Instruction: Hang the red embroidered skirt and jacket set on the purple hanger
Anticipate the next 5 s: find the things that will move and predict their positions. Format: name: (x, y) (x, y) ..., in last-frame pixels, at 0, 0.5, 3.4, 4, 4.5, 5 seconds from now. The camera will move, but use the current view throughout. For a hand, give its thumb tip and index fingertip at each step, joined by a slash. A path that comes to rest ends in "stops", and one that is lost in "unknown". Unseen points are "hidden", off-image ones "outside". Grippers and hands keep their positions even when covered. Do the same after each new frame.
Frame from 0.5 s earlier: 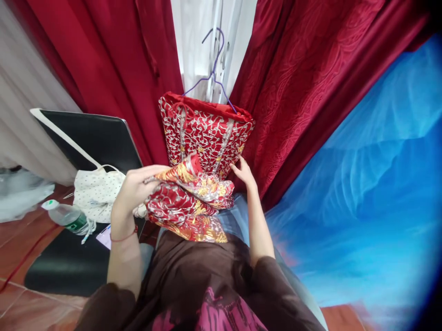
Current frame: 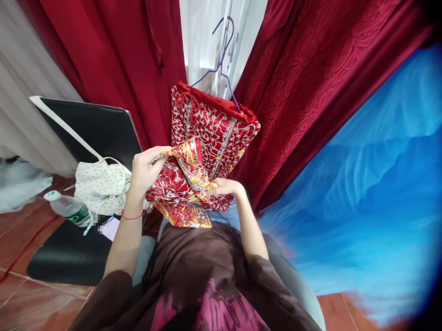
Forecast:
red embroidered jacket with gold dragon: (184, 184) (183, 167) (111, 128) (93, 110) (103, 132) (96, 129)
red embroidered skirt: (213, 131) (213, 131) (213, 131) (213, 131) (213, 131) (210, 152)
left hand: (167, 154)/(172, 150) (139, 142)/(140, 140) (82, 118)/(85, 128) (41, 64)/(44, 78) (34, 115)/(44, 114) (187, 103)/(178, 85)
right hand: (204, 194)/(211, 189) (209, 143)/(209, 148) (107, 154)/(102, 154) (137, 103)/(123, 89) (160, 128)/(147, 122) (220, 111)/(222, 108)

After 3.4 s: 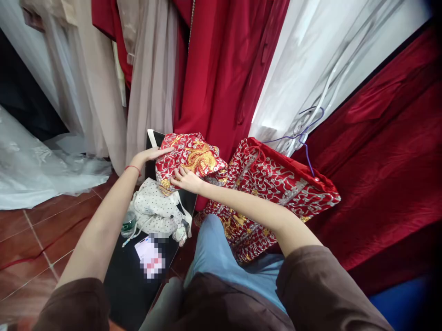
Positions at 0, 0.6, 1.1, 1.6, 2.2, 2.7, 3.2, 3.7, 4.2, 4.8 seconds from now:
red embroidered jacket with gold dragon: (189, 160) (189, 147) (179, 160) (184, 161) stops
red embroidered skirt: (269, 193) (269, 193) (269, 193) (277, 211) (287, 213) (287, 216) (277, 212) (287, 218) stops
left hand: (175, 149)/(169, 154) (171, 113)/(167, 121) (147, 140)/(151, 140) (257, 155)/(252, 139) (272, 151)/(259, 154) (270, 152)/(258, 157) (268, 153)/(258, 156) (265, 154)/(259, 159) (265, 160)/(261, 158) (260, 169)/(261, 159)
right hand: (178, 179)/(173, 177) (217, 147)/(210, 134) (229, 170)/(218, 162) (288, 169)/(288, 166) (286, 174)/(291, 161) (267, 170)/(265, 169) (303, 202)/(301, 202) (267, 182)/(267, 185) (269, 182)/(265, 180) (274, 175)/(273, 171)

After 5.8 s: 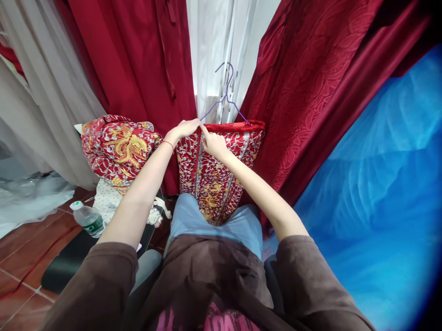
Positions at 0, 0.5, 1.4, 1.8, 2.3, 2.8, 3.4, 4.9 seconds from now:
left hand: (199, 121)/(201, 129) (201, 129)/(200, 128) (191, 136)/(200, 128) (194, 136)/(199, 127) (200, 131)/(200, 129) (204, 124)/(199, 130) (205, 129)/(201, 129) unknown
right hand: (205, 139)/(202, 121) (207, 146)/(200, 133) (218, 192)/(216, 177) (222, 179)/(219, 175) (200, 137)/(200, 139) (199, 133)/(200, 136) (200, 140)/(197, 147) (200, 139)/(200, 146)

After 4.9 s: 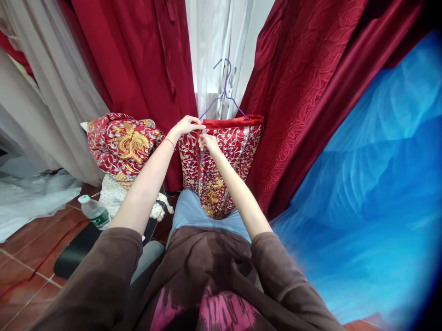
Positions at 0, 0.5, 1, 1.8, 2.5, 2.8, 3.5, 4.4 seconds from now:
right hand: (200, 135)/(200, 141) (201, 153)/(200, 159) (205, 154)/(205, 159) (247, 135)/(245, 133) (260, 133)/(259, 132) (262, 134)/(260, 135) (266, 133)/(265, 134) (265, 156)/(264, 158)

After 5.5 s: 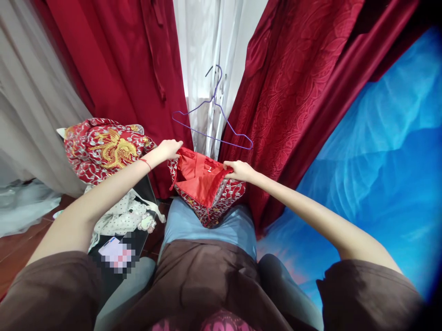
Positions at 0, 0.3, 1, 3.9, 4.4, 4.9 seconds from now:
red embroidered skirt: (207, 186) (208, 188) (208, 196) (97, 154) (107, 152) (112, 137)
right hand: (223, 174)/(224, 171) (219, 157)/(227, 161) (220, 185)/(226, 184) (121, 146)/(102, 131) (125, 149)/(112, 137) (123, 116)/(125, 114)

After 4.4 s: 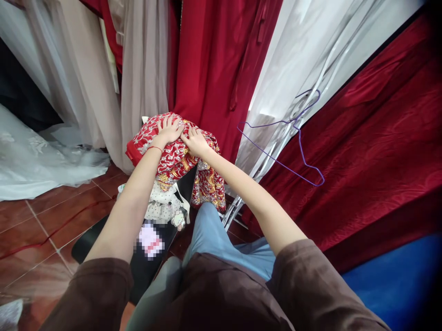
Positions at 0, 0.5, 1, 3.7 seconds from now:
red embroidered skirt: (173, 145) (183, 133) (226, 155) (260, 200)
right hand: (190, 147)/(182, 133) (201, 117)/(200, 115) (249, 130)/(246, 132) (327, 188)/(316, 185)

